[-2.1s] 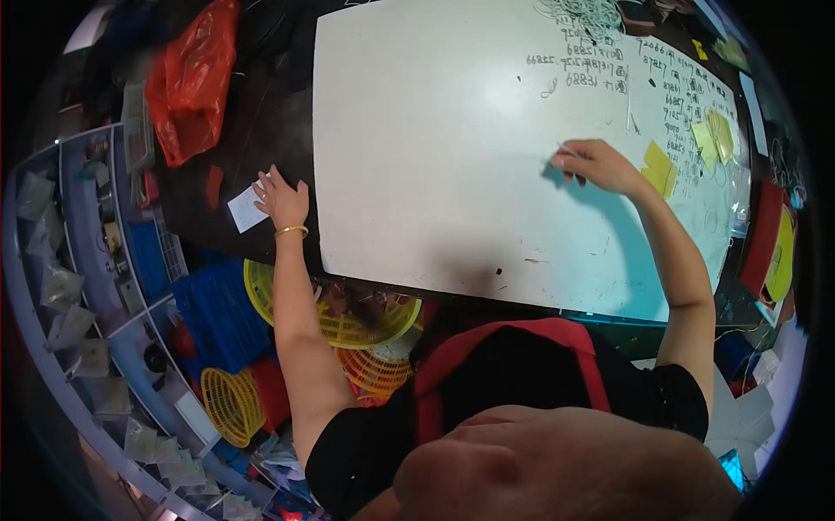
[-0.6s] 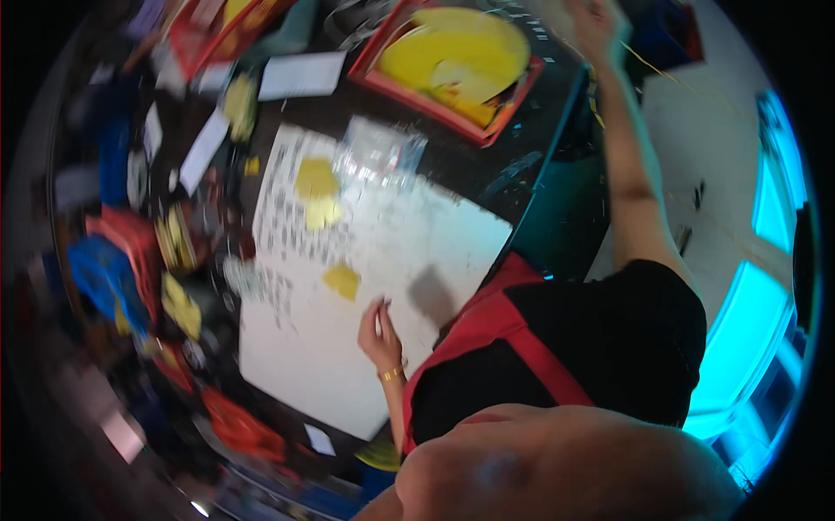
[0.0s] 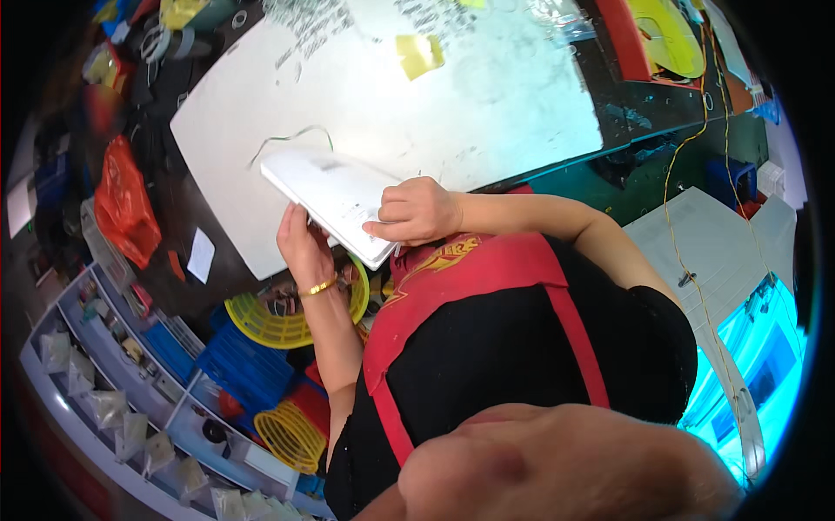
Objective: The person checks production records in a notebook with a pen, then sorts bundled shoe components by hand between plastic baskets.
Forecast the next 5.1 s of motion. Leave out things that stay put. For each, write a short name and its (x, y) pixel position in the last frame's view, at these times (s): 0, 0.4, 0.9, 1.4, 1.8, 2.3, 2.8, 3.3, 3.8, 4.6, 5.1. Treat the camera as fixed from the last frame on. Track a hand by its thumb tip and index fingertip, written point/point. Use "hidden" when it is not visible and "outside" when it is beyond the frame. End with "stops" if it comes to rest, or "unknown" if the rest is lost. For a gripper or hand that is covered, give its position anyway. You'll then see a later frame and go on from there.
white lined notebook: (333, 198) (375, 173) (356, 174) (327, 199) (352, 179) (373, 139) (381, 119) (395, 106) (397, 103) (393, 105) (375, 124)
thin silver pen refill: hidden (453, 134) hidden hidden hidden hidden hidden (508, 120) (507, 112) (491, 114) hidden
left hand: (302, 202)/(311, 192) (321, 180)/(325, 176) (284, 205)/(283, 197) (278, 214)/(282, 203) (284, 202)/(291, 196) (301, 190)/(306, 188) (320, 124)/(338, 114) (333, 108)/(352, 103) (335, 106)/(354, 103) (327, 113)/(346, 107) (292, 172)/(299, 173)
right hand: (394, 235)/(379, 228) (435, 138)/(433, 133) (415, 140)/(416, 137) (331, 199)/(332, 198) (423, 119)/(425, 120) (463, 144)/(474, 123) (460, 140)/(464, 124) (493, 119)/(493, 116) (493, 111)/(490, 110) (479, 116)/(484, 107) (403, 163)/(393, 146)

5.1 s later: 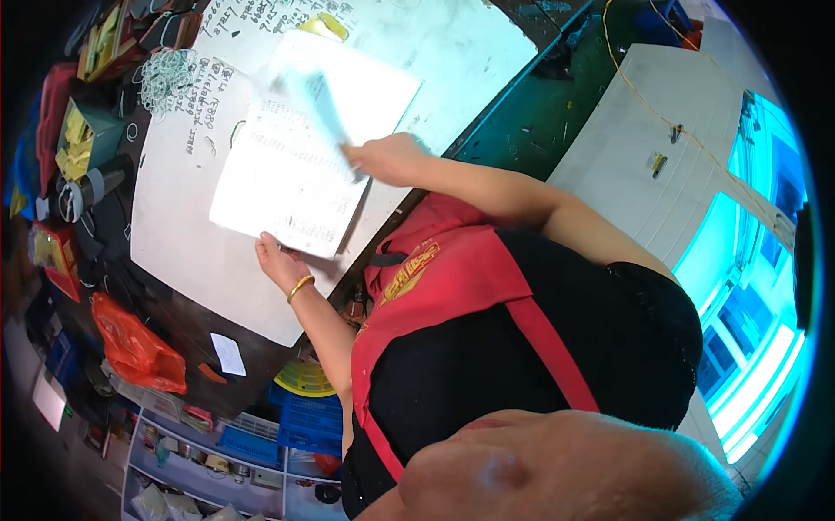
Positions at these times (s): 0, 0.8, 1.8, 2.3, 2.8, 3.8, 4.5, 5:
pale blue paper production slip: (228, 354) (228, 354) (228, 354) (228, 354) (228, 354) (228, 354) (228, 354) (201, 321)
left hand: (261, 232)/(269, 229) (311, 148)/(272, 134) (338, 155)/(299, 146) (319, 156)/(286, 149) (312, 121)/(290, 112) (341, 225)/(338, 226) (259, 325)/(255, 326) (213, 325)/(203, 321)
right hand: (361, 165)/(342, 154) (398, 110)/(405, 95) outside outside outside outside unknown

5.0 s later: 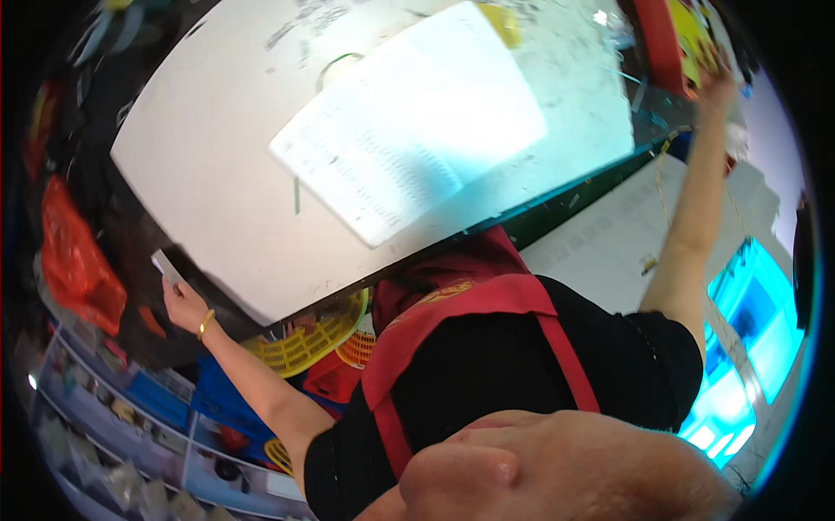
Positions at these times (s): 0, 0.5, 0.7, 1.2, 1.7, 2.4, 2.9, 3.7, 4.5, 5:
pale blue paper production slip: (166, 267) (385, 100) (372, 108) (332, 123) (384, 50) (339, 47) (371, 59) (372, 60) (279, 48) (239, 129)
white lined notebook: (411, 130) (411, 130) (411, 130) (411, 130) (411, 130) (411, 130) (411, 130) (411, 130) (425, 117) (411, 119)
clear pen with black end: hidden (638, 118) (635, 96) (605, 115) (532, 163) (469, 229) (503, 136) (484, 127) (527, 155) (576, 120)
left hand: (180, 277)/(169, 267) (412, 119)/(397, 94) (337, 124)/(288, 100) (278, 136)/(246, 136) (339, 80)/(338, 61) (289, 97)/(295, 66) (322, 85)/(332, 65) (325, 84)/(333, 67) (261, 104)/(258, 76) (227, 182)/(222, 154)
right hand: (714, 63)/(713, 51) (627, 96)/(639, 101) (632, 101)/(645, 104) (676, 84)/(665, 78) (475, 176)/(460, 186) (438, 282)/(417, 288) (459, 121)/(470, 130) (435, 114)/(451, 119) (526, 141)/(536, 123) (543, 123)/(541, 121)

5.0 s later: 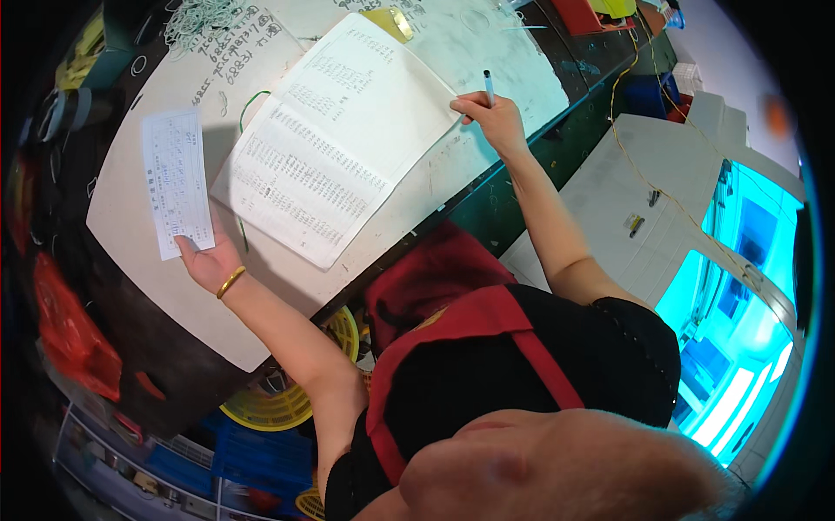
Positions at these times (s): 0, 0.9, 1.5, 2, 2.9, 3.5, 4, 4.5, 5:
pale blue paper production slip: (176, 180) (168, 223) (244, 124) (233, 137) stops
clear pen with black end: (489, 89) (367, 209) (343, 216) (290, 175) (289, 168) (293, 179) stops
left hand: (174, 231)/(169, 207) (175, 267)/(170, 248) (203, 160)/(218, 137) (200, 161)/(222, 141) (196, 165)/(216, 147) stops
right hand: (457, 103)/(457, 104) (358, 230)/(364, 223) (317, 231)/(328, 229) (258, 180)/(272, 179) stops

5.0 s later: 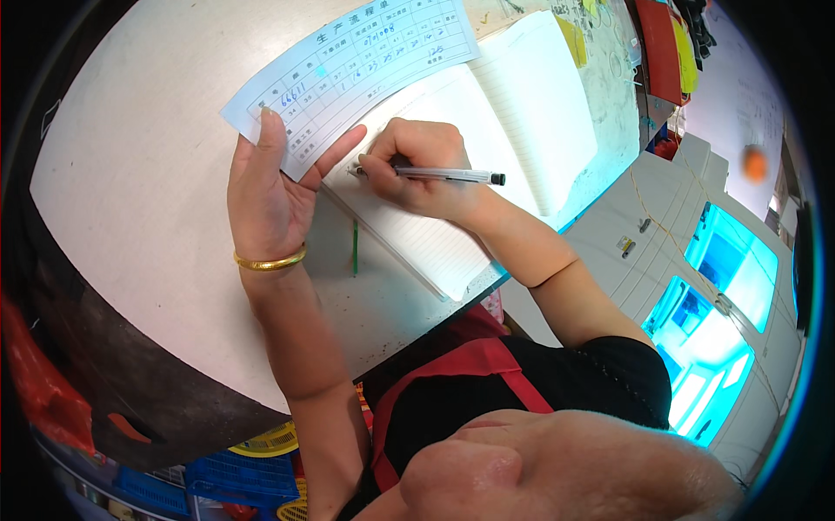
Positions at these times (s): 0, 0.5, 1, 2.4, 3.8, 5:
pale blue paper production slip: (347, 76) (346, 76) (345, 76) (331, 72) (346, 75) (335, 67)
clear pen with black end: (431, 173) (434, 168) (443, 168) (455, 156) (426, 171) (445, 153)
right hand: (365, 161)/(390, 164) (368, 161)/(392, 163) (376, 160)/(398, 162) (389, 153)/(407, 154) (359, 158)/(384, 159) (383, 147)/(401, 148)

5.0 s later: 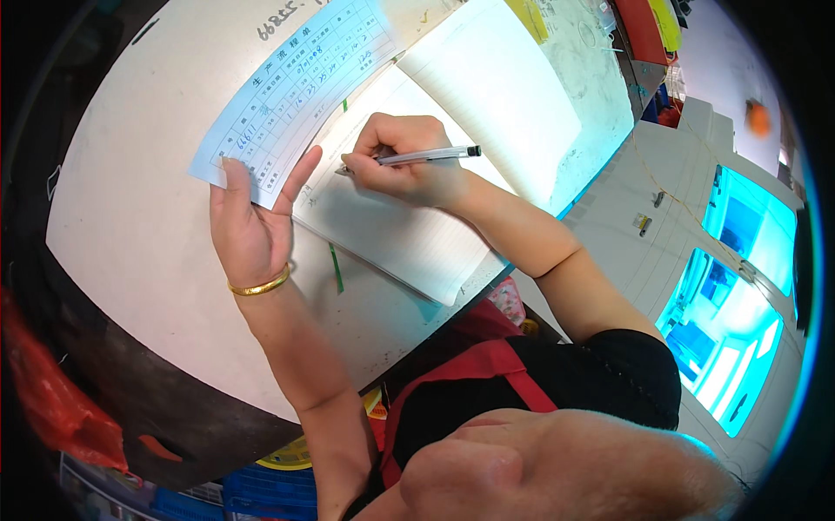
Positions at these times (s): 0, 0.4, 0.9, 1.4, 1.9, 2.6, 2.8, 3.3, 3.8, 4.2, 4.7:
clear pen with black end: (411, 158) (409, 155) (408, 154) (402, 164) (408, 159) (417, 146) (413, 148) (418, 144) (438, 131) (430, 133) (428, 133)
left hand: (226, 154)/(251, 122) (250, 160)/(251, 121) (261, 167)/(253, 124) stops
right hand: (349, 163)/(369, 161) (348, 162)/(367, 159) (348, 162)/(364, 160) (344, 167)/(364, 162) (348, 162)/(366, 160) (355, 152)/(372, 154) (353, 150)/(372, 153) (360, 146)/(378, 150) (378, 130)/(392, 134) (370, 133)/(386, 135) (369, 132)/(385, 134)

